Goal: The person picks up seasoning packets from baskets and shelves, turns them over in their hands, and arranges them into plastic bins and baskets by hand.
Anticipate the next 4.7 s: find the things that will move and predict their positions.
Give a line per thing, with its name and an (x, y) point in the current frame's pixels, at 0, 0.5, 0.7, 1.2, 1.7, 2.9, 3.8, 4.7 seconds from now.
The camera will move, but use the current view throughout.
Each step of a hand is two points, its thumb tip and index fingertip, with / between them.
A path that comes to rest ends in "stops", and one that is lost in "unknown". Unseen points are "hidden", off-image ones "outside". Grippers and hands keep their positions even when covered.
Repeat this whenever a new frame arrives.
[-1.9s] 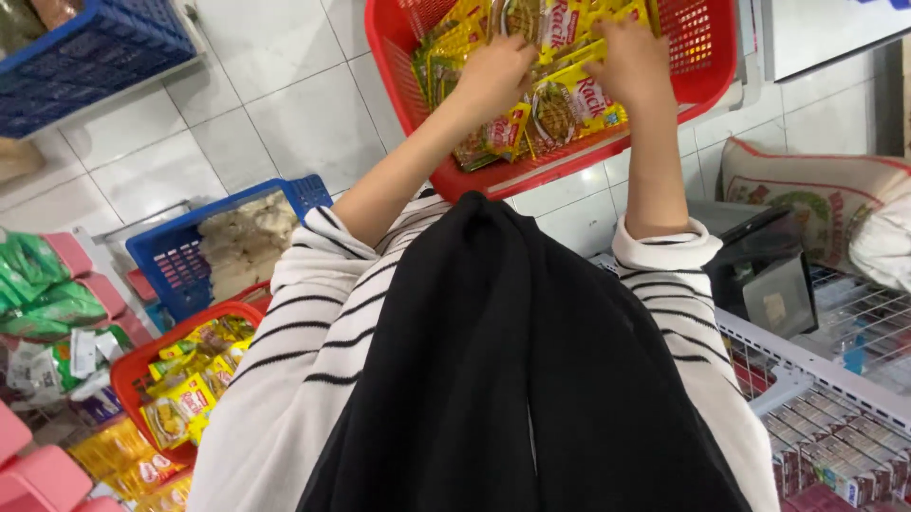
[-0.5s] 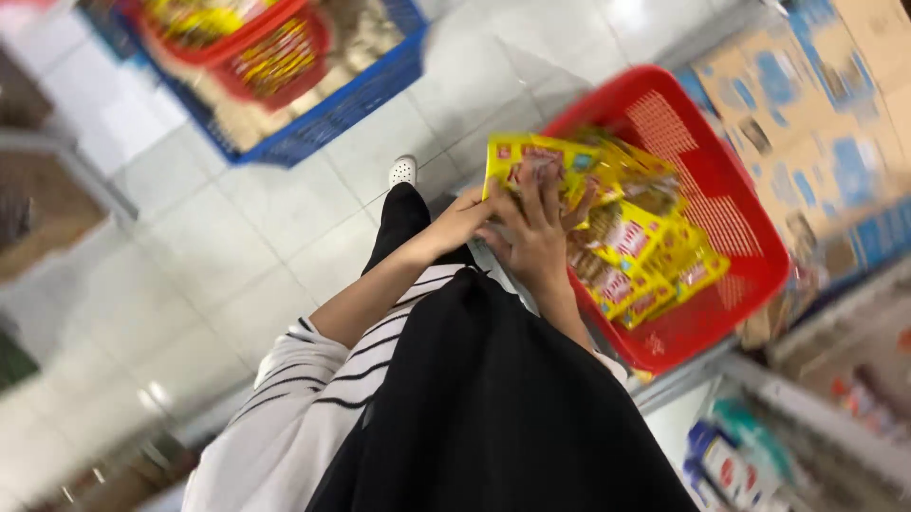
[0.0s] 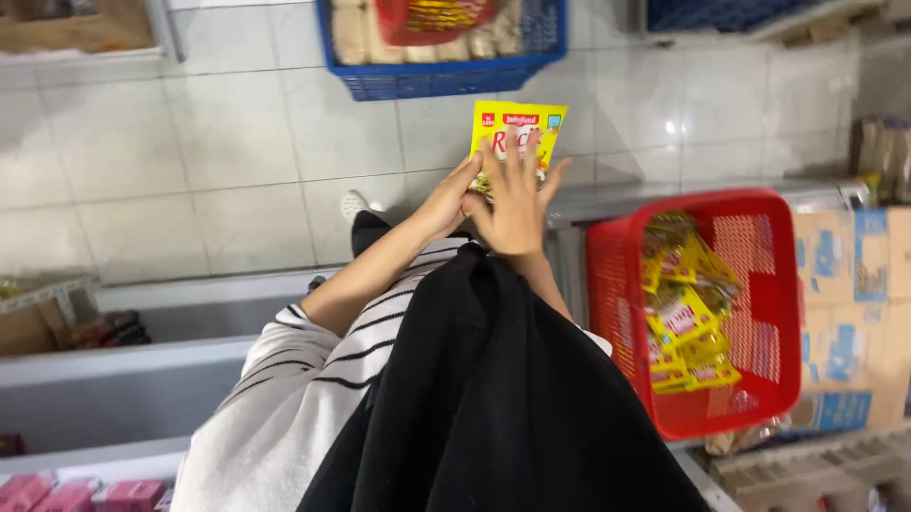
yellow Racik seasoning packet: (514, 146) (170, 82) (112, 76) outside outside outside outside hidden
left hand: (473, 159)/(498, 152) (179, 113)/(211, 103) (150, 112)/(177, 98) outside outside outside outside (503, 137)/(542, 139)
right hand: (465, 201)/(488, 146) (248, 117)/(237, 55) (202, 99)/(188, 43) outside outside outside (223, 2)/(263, 3) (511, 167)/(549, 177)

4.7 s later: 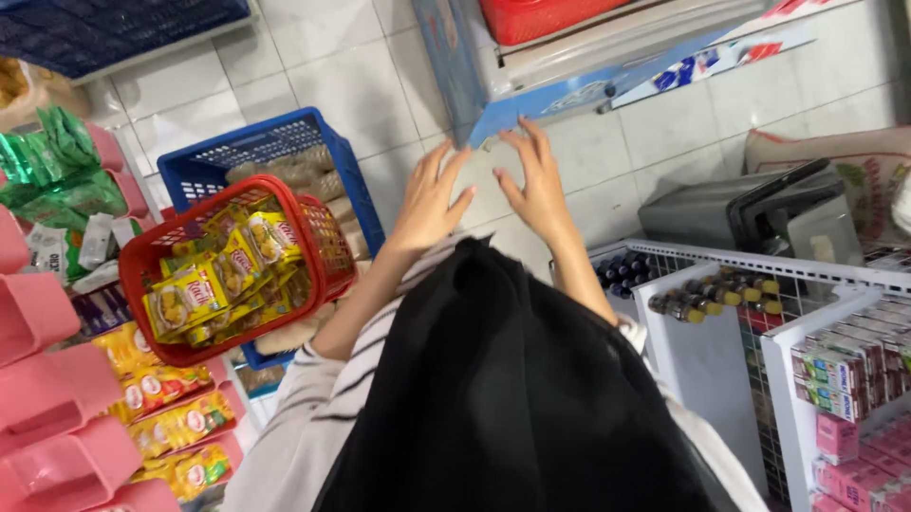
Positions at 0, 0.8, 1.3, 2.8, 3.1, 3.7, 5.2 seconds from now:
yellow Racik seasoning packet: hidden hidden outside (414, 222) (419, 377) (361, 507) outside
left hand: (472, 189)/(464, 148) outside outside (423, 264)/(405, 236) (429, 437)/(407, 396) outside outside
right hand: (497, 174)/(504, 133) outside outside (429, 250)/(397, 256) (411, 407)/(366, 421) (333, 511)/outside outside

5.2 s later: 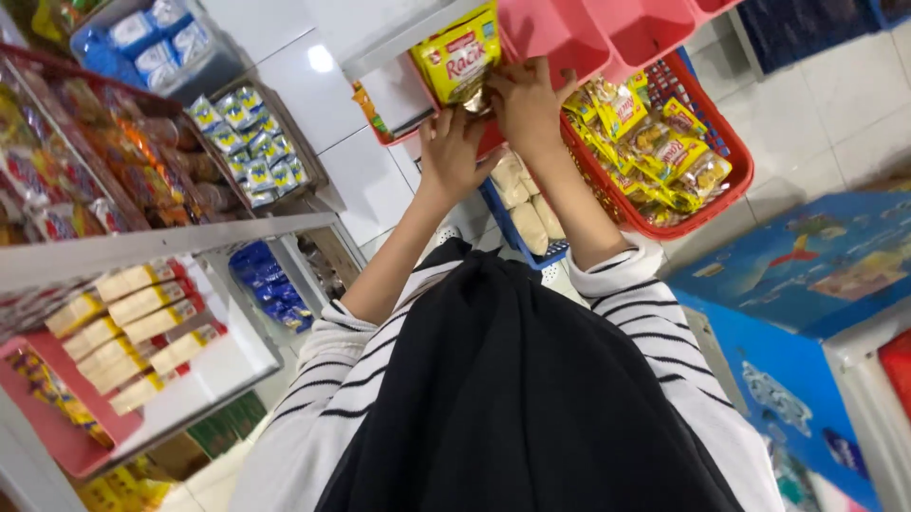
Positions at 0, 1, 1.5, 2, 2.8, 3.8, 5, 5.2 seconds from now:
yellow Racik seasoning packet: (463, 60) (474, 89) stops
yellow Racik seasoning packet: hidden hidden hidden outside outside outside (695, 375) (655, 319)
left hand: (504, 147)/(483, 114) (749, 326)/(774, 315) (898, 404)/outside outside outside outside (697, 405)/(688, 383) (662, 368)/(651, 352)
right hand: (495, 95)/(489, 81) (782, 348)/(828, 340) outside outside outside outside (734, 393)/(716, 374) (696, 345)/(684, 333)

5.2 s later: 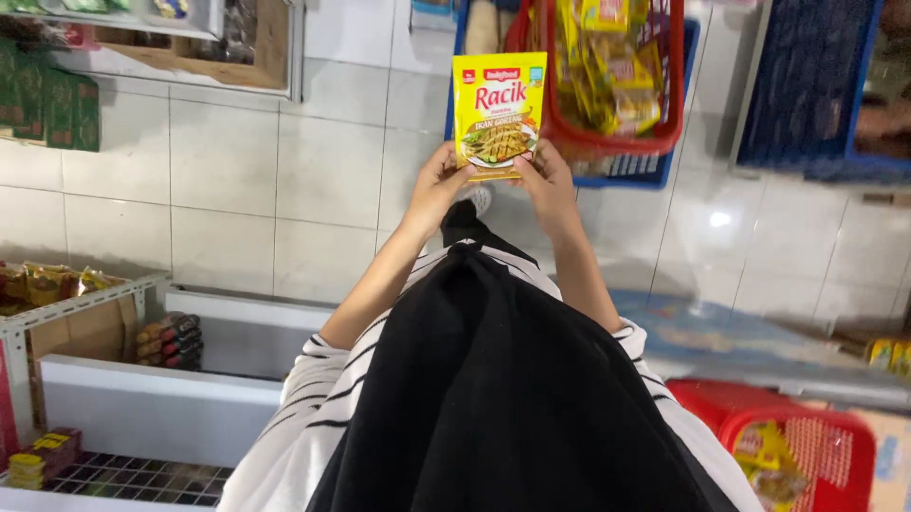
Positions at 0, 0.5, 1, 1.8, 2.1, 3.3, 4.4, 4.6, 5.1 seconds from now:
yellow Racik seasoning packet: (498, 115) outside outside outside outside outside hidden hidden hidden
left hand: (471, 164)/(473, 145) (447, 38)/(448, 17) outside outside outside (552, 340)/(582, 348) (768, 501)/(779, 510) outside (710, 511)/outside
right hand: (517, 159)/(515, 145) (499, 37)/(502, 21) outside outside outside (529, 366)/(555, 377) outside outside outside

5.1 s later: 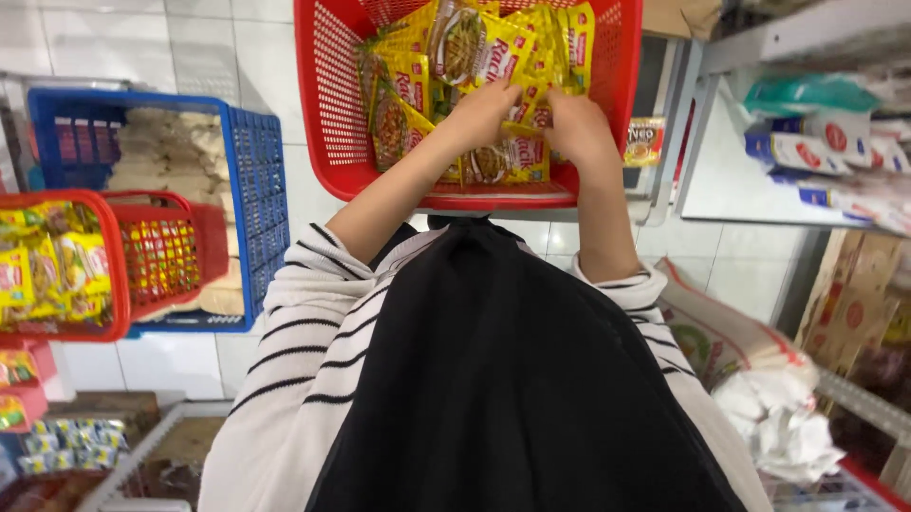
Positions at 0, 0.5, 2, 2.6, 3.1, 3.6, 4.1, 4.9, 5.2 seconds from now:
yellow Racik seasoning packet: (512, 125) (436, 117) outside outside outside outside outside outside outside
left hand: (506, 136)/(511, 108) (409, 114)/(430, 97) outside outside outside outside outside outside outside
right hand: (552, 131)/(547, 100) (484, 132)/(499, 47) outside outside outside outside outside outside outside/(230, 506)

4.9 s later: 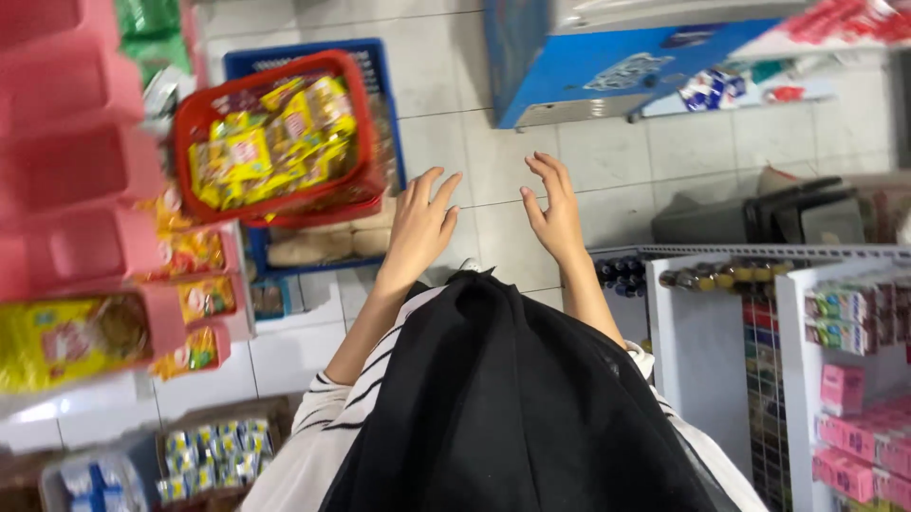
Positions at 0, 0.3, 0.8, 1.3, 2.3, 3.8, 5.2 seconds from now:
yellow Racik seasoning packet: hidden hidden hidden hidden outside (482, 237) (106, 341)
left hand: (455, 212)/(457, 176) (543, 196)/(554, 164) (625, 30)/outside outside outside (493, 265)/(476, 243) (158, 387)/(113, 389)
right hand: (525, 191)/(528, 160) (588, 178)/(598, 148) (638, 23)/outside outside outside (497, 201)/(478, 215) (104, 312)/(89, 303)

